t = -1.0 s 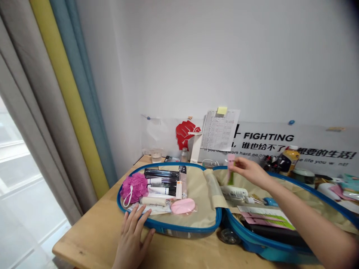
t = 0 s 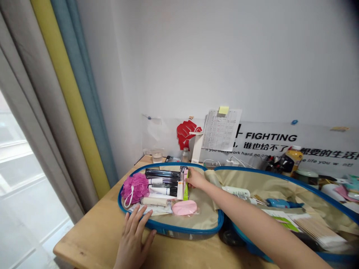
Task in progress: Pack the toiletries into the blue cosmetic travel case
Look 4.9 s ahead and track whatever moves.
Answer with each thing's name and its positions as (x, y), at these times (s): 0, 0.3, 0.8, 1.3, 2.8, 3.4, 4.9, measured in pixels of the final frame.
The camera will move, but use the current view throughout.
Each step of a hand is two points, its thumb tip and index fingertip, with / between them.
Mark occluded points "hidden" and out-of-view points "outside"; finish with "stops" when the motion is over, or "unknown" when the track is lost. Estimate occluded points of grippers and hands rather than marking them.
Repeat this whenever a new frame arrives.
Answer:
pink and green slim packet: (267, 219) (267, 219) (267, 219) (264, 218) (190, 182) (189, 187) (190, 188)
right hand: (182, 178)/(184, 178) (184, 174)/(186, 173) (242, 192)/(233, 191) (262, 216)/(254, 213) (187, 170)/(188, 171) (185, 177)/(187, 177) (264, 221)/(258, 214)

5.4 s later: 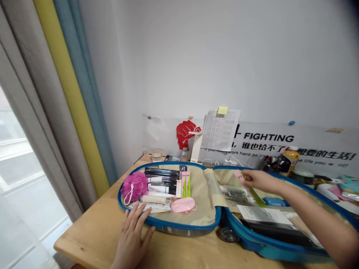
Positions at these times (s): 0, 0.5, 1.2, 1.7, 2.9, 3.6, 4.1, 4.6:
pink and green slim packet: (250, 188) (186, 179) (182, 183) stops
white rectangular carton: (263, 214) (263, 214) (263, 214) (263, 214) (263, 214) (257, 210) (193, 159) (154, 167)
right hand: (240, 179)/(245, 181) (184, 168)/(185, 168) (180, 175)/(182, 171) (223, 160)/(222, 160) (245, 192)/(245, 190) (283, 218)/(257, 206) (208, 166)/(203, 156) (161, 170)/(161, 163)

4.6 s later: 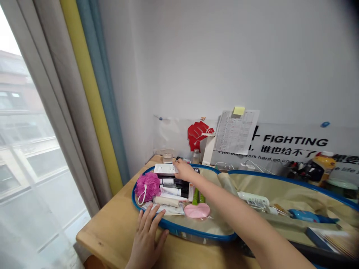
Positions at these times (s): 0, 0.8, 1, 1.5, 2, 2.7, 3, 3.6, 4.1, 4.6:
long black case: (314, 253) (314, 253) (314, 253) (310, 255) (317, 225) (170, 207) (169, 210) stops
white lotion bottle: (254, 200) (254, 200) (254, 200) (254, 200) (254, 200) (254, 200) (254, 200) (254, 200) (249, 198) (247, 196)
left hand: (161, 226)/(163, 211) (162, 226)/(162, 211) (162, 226)/(162, 211) (162, 226)/(162, 210) (162, 226)/(162, 210) (164, 226)/(159, 209) (165, 215)/(166, 196) (165, 218)/(166, 201) stops
right hand: (172, 171)/(173, 164) (175, 172)/(174, 164) (207, 172)/(203, 167) (329, 265)/(291, 245) (311, 228)/(288, 214) (169, 215)/(170, 197) (166, 220)/(167, 197) (223, 175)/(217, 172) (253, 198)/(252, 195) (246, 193)/(248, 192)

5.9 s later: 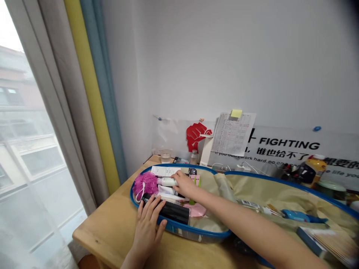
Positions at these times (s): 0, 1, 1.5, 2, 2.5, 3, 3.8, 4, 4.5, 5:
clear labelled bottle: (254, 207) (254, 207) (250, 203) (251, 174) (168, 191) (163, 191) (168, 192) stops
small blue bottle: (301, 217) (301, 217) (301, 217) (301, 217) (301, 217) (301, 217) (301, 217) (297, 215) (291, 202) (196, 185)
right hand: (171, 186)/(171, 178) (243, 192)/(244, 192) (249, 209)/(247, 205) (254, 181)/(250, 177) (173, 196)/(174, 186) (165, 194)/(168, 189) (267, 186)/(271, 191) (279, 189)/(280, 190) (288, 203)/(290, 204) (196, 191)/(192, 183)

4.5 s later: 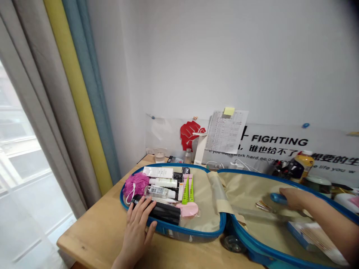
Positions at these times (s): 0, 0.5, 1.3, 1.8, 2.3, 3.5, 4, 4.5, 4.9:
small blue bottle: (280, 199) (185, 185) (159, 192) (169, 197) (166, 199) hidden (157, 197) stops
right hand: (278, 199)/(281, 200) (187, 191)/(185, 182) (163, 194)/(161, 186) (164, 193)/(158, 186) (155, 193)/(157, 189) (141, 197)/(143, 194) (186, 165)/(186, 166) (254, 188)/(256, 190) (256, 205)/(257, 204)

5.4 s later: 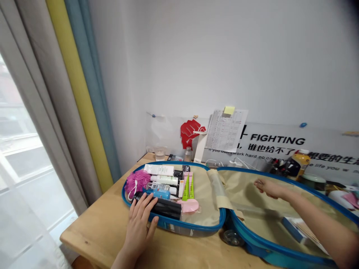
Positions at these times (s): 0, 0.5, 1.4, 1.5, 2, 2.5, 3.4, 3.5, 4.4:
small metallic hair clips: (257, 184) (195, 171) (181, 187) (181, 187) (185, 173) (183, 175) (181, 191) (180, 191) (183, 182)
right hand: (249, 184)/(251, 188) (196, 169)/(194, 170) (177, 186)/(180, 185) (178, 186)/(180, 185) (181, 174)/(182, 173) (180, 179)/(181, 176) (179, 192)/(180, 189) (178, 193)/(180, 190) (181, 182)/(183, 180)

